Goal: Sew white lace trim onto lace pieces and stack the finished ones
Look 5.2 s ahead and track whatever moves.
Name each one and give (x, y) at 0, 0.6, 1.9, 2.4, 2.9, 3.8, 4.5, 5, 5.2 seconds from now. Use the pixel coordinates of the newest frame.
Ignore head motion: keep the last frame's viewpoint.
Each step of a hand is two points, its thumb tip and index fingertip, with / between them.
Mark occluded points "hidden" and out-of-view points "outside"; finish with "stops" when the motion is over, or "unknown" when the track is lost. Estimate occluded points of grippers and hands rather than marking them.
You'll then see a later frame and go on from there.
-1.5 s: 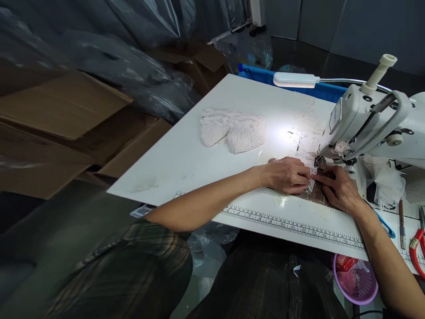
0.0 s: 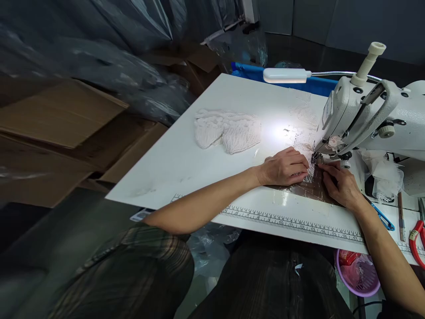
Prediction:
white lace piece: (306, 159) (305, 157) (304, 154) (304, 149) (301, 147) (301, 143) (301, 139) (310, 132) (306, 131)
left hand: (308, 172)/(304, 174) (307, 173)/(304, 177) (304, 184)/(300, 181) (303, 184)/(304, 176) (304, 183)/(306, 171) (305, 182)/(310, 164) (306, 173)/(312, 159) (313, 140)/(317, 133) (296, 139)/(291, 128)
right hand: (324, 173)/(315, 165) (317, 185)/(304, 181) (319, 179)/(307, 173) (318, 176)/(307, 167) (319, 177)/(308, 166) (330, 163)/(327, 171) (324, 180)/(319, 170) (322, 190)/(318, 176) (321, 191)/(318, 178)

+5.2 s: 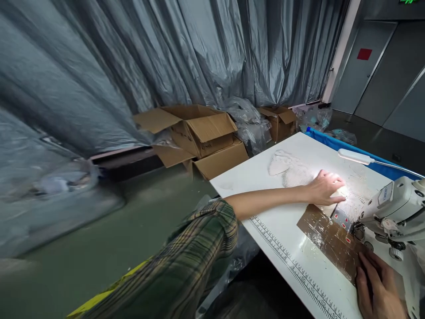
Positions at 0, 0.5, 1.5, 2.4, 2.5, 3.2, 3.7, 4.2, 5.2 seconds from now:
white lace piece: hidden (291, 170) (341, 246) (334, 240) (334, 237) (325, 236) stops
left hand: (342, 199)/(340, 189) (303, 174)/(299, 179) (332, 228)/(325, 227) (344, 239)/(343, 219) (338, 239)/(338, 215) (327, 227)/(327, 207) (327, 222)/(329, 208) stops
right hand: (357, 270)/(356, 252) (357, 270)/(356, 253) (369, 275)/(366, 278) (354, 237)/(354, 227) (354, 240)/(350, 233) (345, 245)/(340, 227) (344, 244)/(340, 229) (351, 253)/(339, 238) (345, 261)/(336, 244)

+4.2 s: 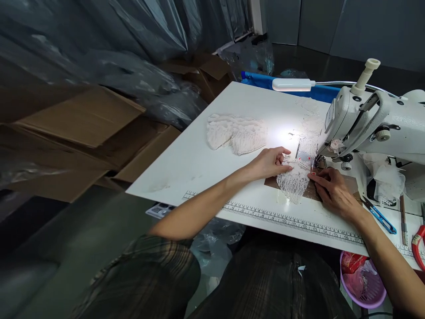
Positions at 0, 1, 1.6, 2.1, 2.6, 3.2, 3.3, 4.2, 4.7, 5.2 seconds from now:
white lace piece: (294, 180) (294, 179) (293, 178) (293, 178) (297, 179) (303, 176) (304, 176) (306, 173) stops
left hand: (291, 169)/(290, 155) (291, 169)/(290, 156) (292, 167)/(290, 155) (290, 169)/(290, 150) (304, 177)/(307, 174) (308, 176)/(312, 168) (309, 175)/(313, 166) (308, 176)/(314, 166) (307, 178)/(310, 176) (309, 176)/(311, 168)

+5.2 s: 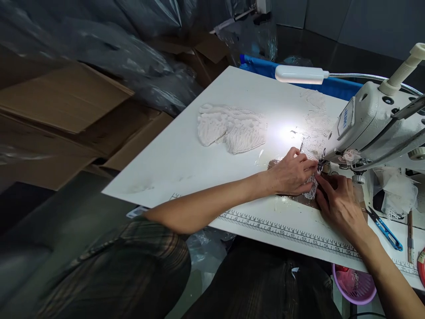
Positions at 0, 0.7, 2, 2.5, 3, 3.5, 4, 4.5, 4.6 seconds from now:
white lace piece: (311, 177) (309, 171) (310, 172) (312, 167) (312, 165) (312, 164) (312, 163) (312, 157) (312, 156)
left hand: (312, 181)/(315, 172) (316, 152)/(315, 147) (316, 187)/(314, 181) (313, 181)/(314, 181) (311, 184)/(309, 186) (311, 188)/(305, 188) (308, 193)/(305, 192) (306, 196)/(307, 190) (306, 196)/(308, 188)
right hand: (318, 190)/(314, 175) (329, 191)/(325, 172) (318, 187)/(318, 186) (319, 195)/(307, 185) (318, 199)/(304, 192) (326, 187)/(316, 176) stops

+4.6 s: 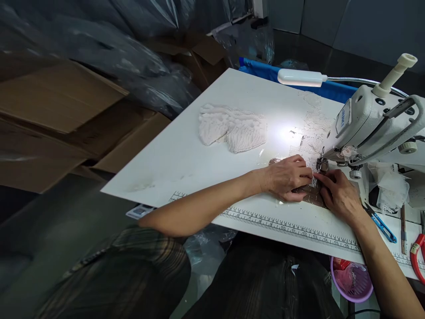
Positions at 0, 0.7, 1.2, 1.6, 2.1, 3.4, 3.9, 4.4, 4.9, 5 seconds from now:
white lace piece: (310, 155) (309, 151) (307, 148) (308, 145) (309, 141) (311, 133) (311, 142) stops
white lace piece: hidden hidden hidden hidden hidden hidden (236, 123) (228, 125) (304, 204) (302, 207)
left hand: (305, 193)/(307, 186) (307, 192)/(311, 178) (309, 190)/(311, 174) (309, 190)/(313, 169) (309, 186)/(315, 168) (325, 122)/(323, 125) (278, 138)/(274, 127) (255, 129)/(256, 136) (318, 197)/(313, 174) (311, 192)/(313, 170)
right hand: (323, 185)/(312, 174) (322, 183)/(313, 171) (322, 183)/(314, 170) (336, 179)/(331, 176) (337, 170)/(331, 173) (330, 174)/(326, 169) (328, 177)/(325, 169) (327, 180)/(324, 172) (301, 213)/(310, 220) (301, 224)/(311, 226)

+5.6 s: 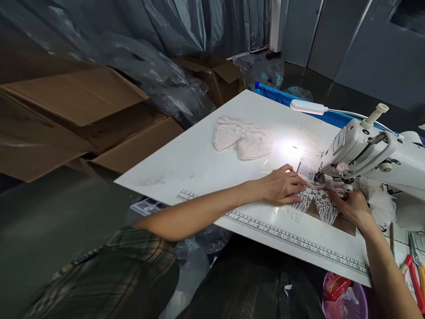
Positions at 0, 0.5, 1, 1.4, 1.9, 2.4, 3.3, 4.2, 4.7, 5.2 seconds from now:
white lace piece: (314, 198) (301, 193) (296, 195) (296, 197) (296, 195) (297, 195) (294, 195) (297, 198) (299, 198) (302, 193)
left hand: (302, 199)/(307, 193) (303, 193)/(302, 172) (299, 188)/(297, 174) (299, 186)/(296, 174) (296, 189)/(297, 175) (293, 189)/(296, 176) (290, 180)/(295, 170) (301, 197)/(306, 195) (304, 198)/(308, 193) (308, 191)/(313, 184)
right hand: (328, 191)/(334, 199) (316, 188)/(312, 185) (315, 193)/(310, 183) (316, 200)/(307, 190) (316, 202)/(307, 190) (321, 199)/(312, 191) (315, 209)/(302, 200) (313, 208)/(301, 200) (314, 207)/(302, 198) (317, 202)/(307, 193)

